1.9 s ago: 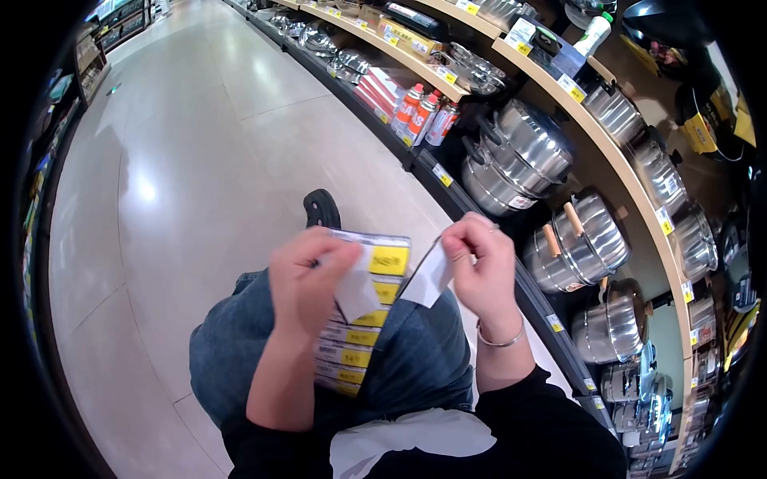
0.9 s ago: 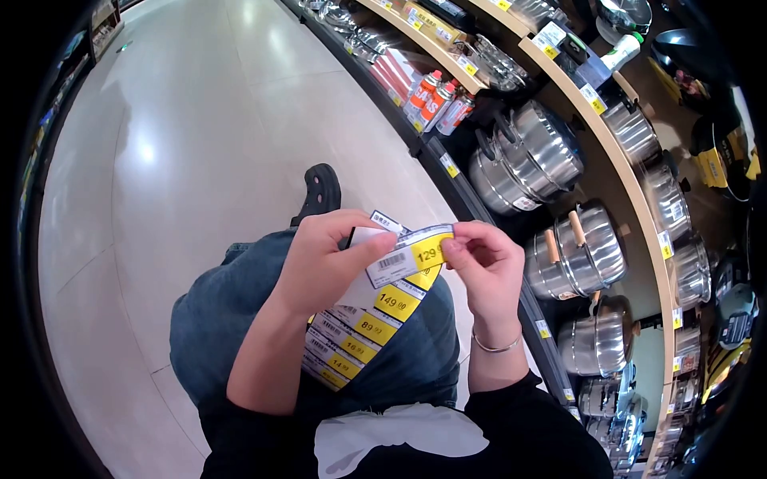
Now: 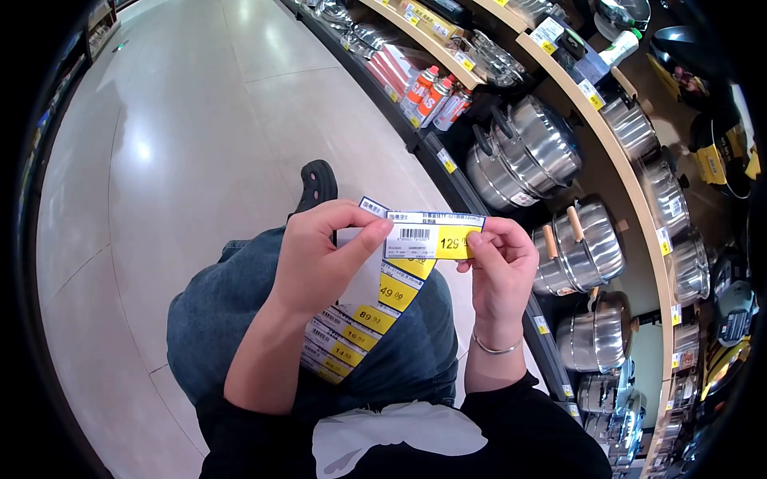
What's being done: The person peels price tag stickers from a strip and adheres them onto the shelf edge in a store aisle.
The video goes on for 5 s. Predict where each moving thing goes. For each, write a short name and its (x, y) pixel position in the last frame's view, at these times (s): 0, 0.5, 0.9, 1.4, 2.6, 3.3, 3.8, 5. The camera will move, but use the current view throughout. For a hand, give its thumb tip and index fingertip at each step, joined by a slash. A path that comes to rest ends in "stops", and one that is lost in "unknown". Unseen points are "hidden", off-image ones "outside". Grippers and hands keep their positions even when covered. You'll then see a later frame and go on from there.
long strip of yellow and white price tags: (362, 309) (384, 318) (409, 287) (422, 261) (442, 254) (442, 254) (443, 259) (474, 262)
price tag marked 129: (434, 236) (431, 277) (449, 279) (524, 246) (519, 243) (519, 245) (519, 240) (520, 235)
price tag marked 109: (363, 273) (378, 292) (408, 274) (420, 251) hidden hidden hidden hidden
left hand: (386, 224)/(383, 227) (407, 258)/(401, 257) (428, 253)/(422, 254) (431, 240)/(429, 236) (474, 220)/(488, 216) (478, 224)/(493, 222) (477, 224)/(493, 222) (490, 238)/(502, 232)
right hand: (475, 232)/(477, 219) (438, 279)/(437, 270) (461, 275)/(459, 275) (526, 249)/(527, 248) (522, 246)/(523, 246) (522, 248)/(521, 248) (521, 243)/(520, 242) (519, 239)/(525, 241)

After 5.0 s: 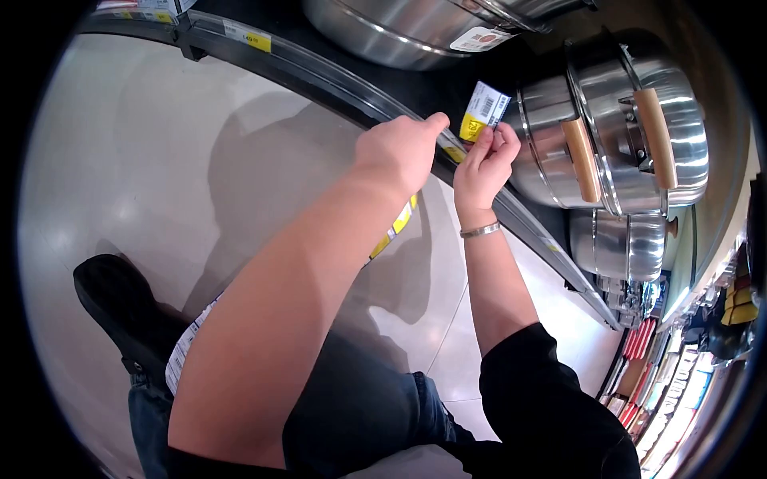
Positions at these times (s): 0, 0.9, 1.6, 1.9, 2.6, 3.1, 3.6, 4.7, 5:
long strip of yellow and white price tags: (393, 230) (371, 236) (362, 230) (309, 261) (234, 343) (227, 338) (223, 343) hidden hidden
price tag marked 129: (483, 113) (468, 126) (463, 131) (453, 141) (448, 147) (437, 143) (439, 145) (453, 143) (453, 143)
price tag marked 99: (452, 146) (446, 145) (455, 133) (367, 105) (312, 192) (231, 192) (247, 194) hidden hidden
price tag marked 109: hidden (406, 191) (413, 160) (316, 191) (264, 297) (191, 282) (209, 279) hidden hidden
left hand: (410, 151)/(435, 119) (427, 137)/(432, 125) (434, 104)/(428, 94) (325, 95)/(312, 93) (242, 200)/(248, 191) (154, 215)/(163, 190) (168, 221)/(178, 201) unknown
right hand: (486, 127)/(499, 124) (478, 133)/(476, 127) (479, 144)/(476, 134) (473, 147)/(467, 135) (469, 145)/(462, 133) (456, 137)/(451, 126) (462, 144)/(456, 133) unknown

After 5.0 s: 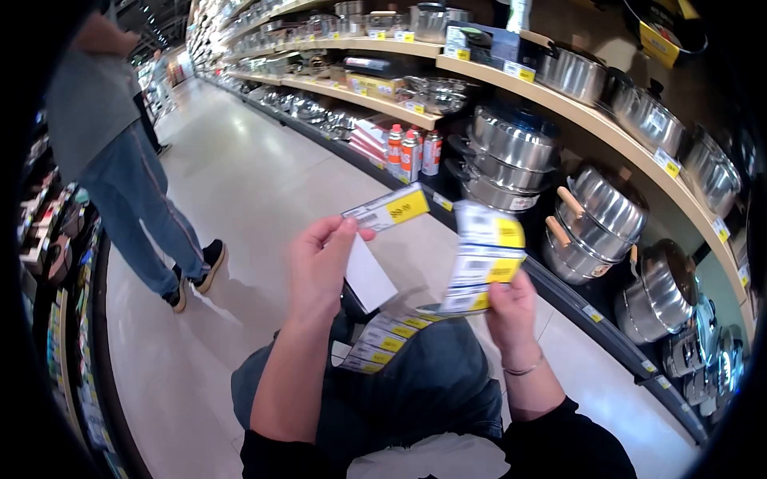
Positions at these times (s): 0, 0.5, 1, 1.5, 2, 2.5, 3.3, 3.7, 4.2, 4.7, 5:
long strip of yellow and white price tags: (449, 305) (428, 322) (418, 333) (403, 343) (402, 342) (402, 337) (389, 338) (387, 323) (385, 304) (384, 297) (390, 306)
price tag marked 99: (386, 210) (413, 267) (405, 294) (388, 313) (383, 312) (379, 314) (353, 301) (349, 285) (367, 263) stops
price tag marked 109: (368, 275) (331, 327) (302, 317) (288, 325) (299, 319) (294, 316) (335, 363) (352, 367) hidden hidden hidden
left hand: (347, 213)/(358, 216) (327, 263)/(344, 259) (300, 264)/(306, 287) (271, 304)/(294, 306) (293, 333)/(266, 296) (293, 335)/(251, 289) (335, 293)/(348, 286) (340, 282)/(344, 284) (358, 261)/(357, 256) (365, 268)/(365, 265) (373, 263)/(370, 258)
right hand: (489, 282)/(484, 261) (473, 288)/(462, 276) (458, 299)/(441, 281) (440, 310)/(420, 294) (445, 308)/(423, 294) (441, 310)/(421, 295) (417, 310)/(405, 302) (402, 292)/(391, 292) (398, 273)/(397, 265) (396, 282)/(397, 271) (404, 278)/(410, 263)

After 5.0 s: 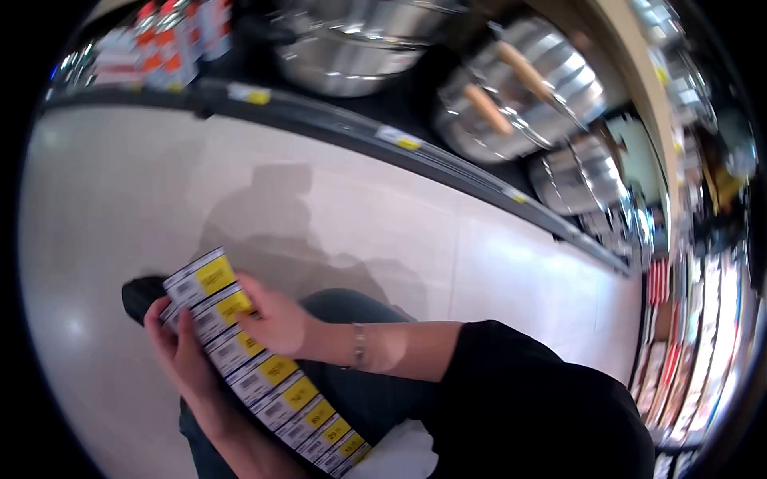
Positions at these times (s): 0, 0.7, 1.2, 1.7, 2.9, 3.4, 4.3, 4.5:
long strip of yellow and white price tags: (258, 371) (314, 418) (323, 406) (324, 404) outside outside outside outside
price tag marked 99: (174, 316) hidden hidden hidden outside outside hidden hidden
left hand: (180, 309)/(170, 297) (241, 376)/(209, 349) (267, 344)/(233, 319) (272, 338)/(233, 314) outside outside unknown
right hand: (243, 307)/(234, 263) (531, 196)/(532, 191) (528, 195)/(527, 193) (528, 195)/(528, 192) (495, 441)/(467, 444) outside outside outside

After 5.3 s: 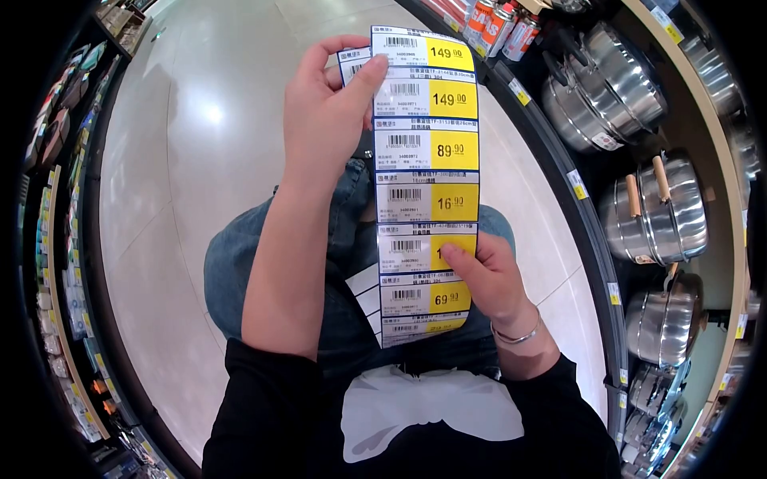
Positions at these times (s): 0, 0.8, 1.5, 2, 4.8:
long strip of yellow and white price tags: (428, 198) (417, 184) (420, 182) (413, 180) hidden
price tag marked 99: (356, 66) (341, 35) hidden hidden hidden
left hand: (381, 55)/(367, 42) (367, 27)/(352, 20) (371, 20)/(361, 15) (365, 17)/(349, 10) unknown
right hand: (448, 250)/(423, 237) (433, 273)/(413, 257) (436, 276)/(414, 253) (434, 286)/(410, 262) unknown

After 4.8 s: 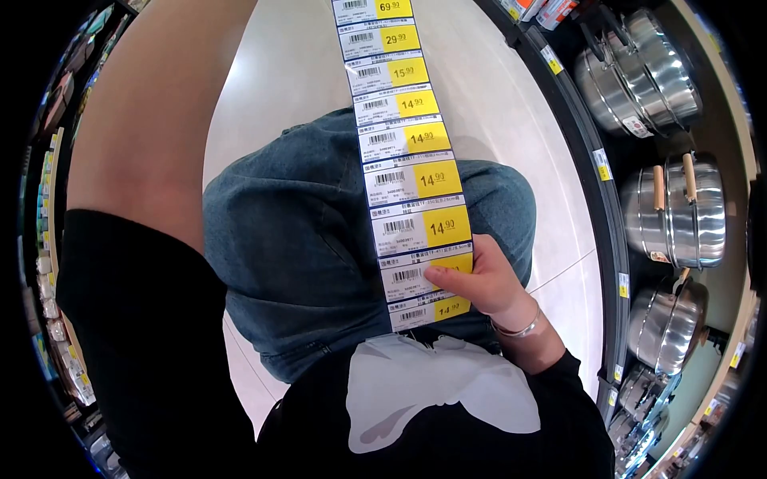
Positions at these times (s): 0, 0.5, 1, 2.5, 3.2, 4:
long strip of yellow and white price tags: hidden hidden (389, 82) (464, 210) (461, 212) (455, 213)

